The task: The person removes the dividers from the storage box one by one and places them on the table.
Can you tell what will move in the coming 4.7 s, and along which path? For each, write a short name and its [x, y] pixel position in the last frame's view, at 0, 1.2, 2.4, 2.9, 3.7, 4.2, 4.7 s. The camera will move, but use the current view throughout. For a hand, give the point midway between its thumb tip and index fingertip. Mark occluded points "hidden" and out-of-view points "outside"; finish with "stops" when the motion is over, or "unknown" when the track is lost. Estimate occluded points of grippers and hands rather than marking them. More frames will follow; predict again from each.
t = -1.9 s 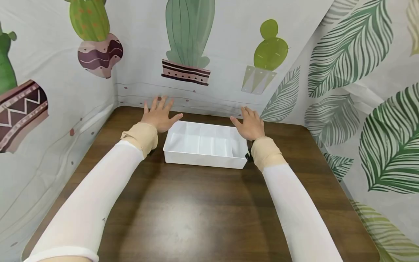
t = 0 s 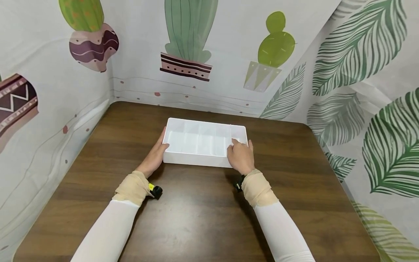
white plastic divider: [231, 139] [244, 131] [257, 145] [257, 148] stops
right hand: [226, 142] [246, 128] [260, 147] [261, 151] [254, 136] [222, 137] [208, 143]

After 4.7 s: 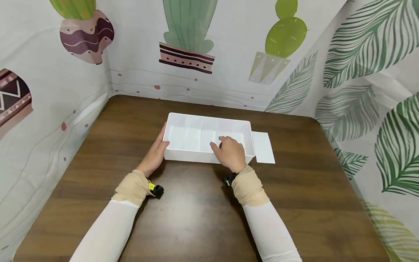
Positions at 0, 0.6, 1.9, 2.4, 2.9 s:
white plastic divider: [218, 134] [217, 134] [222, 125] [238, 127] [277, 129]
right hand: [210, 140] [211, 141] [217, 132] [238, 132] [279, 131]

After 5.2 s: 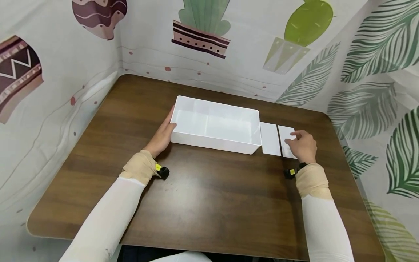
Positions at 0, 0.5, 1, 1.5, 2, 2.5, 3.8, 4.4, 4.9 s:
white plastic divider: [207, 121] [207, 121] [207, 121] [207, 121] [208, 120] [211, 115] [242, 111] [292, 125] [313, 142]
right hand: [283, 137] [251, 127] [213, 125] [201, 126] [203, 125] [204, 122] [240, 113] [293, 131] [316, 146]

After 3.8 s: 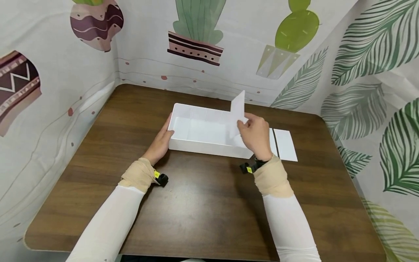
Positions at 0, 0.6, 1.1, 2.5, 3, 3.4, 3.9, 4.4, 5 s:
white plastic divider: [237, 115] [286, 128] [308, 143] [298, 147] [296, 146] [299, 146] stops
right hand: [236, 117] [287, 133] [311, 147] [304, 153] [298, 148] [266, 138] [218, 132] [183, 129] [183, 125]

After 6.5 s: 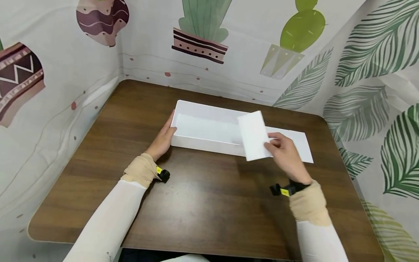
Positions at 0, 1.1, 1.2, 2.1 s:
white plastic divider: [254, 135] [291, 180] stops
right hand: [259, 139] [294, 185] [294, 185] [296, 183]

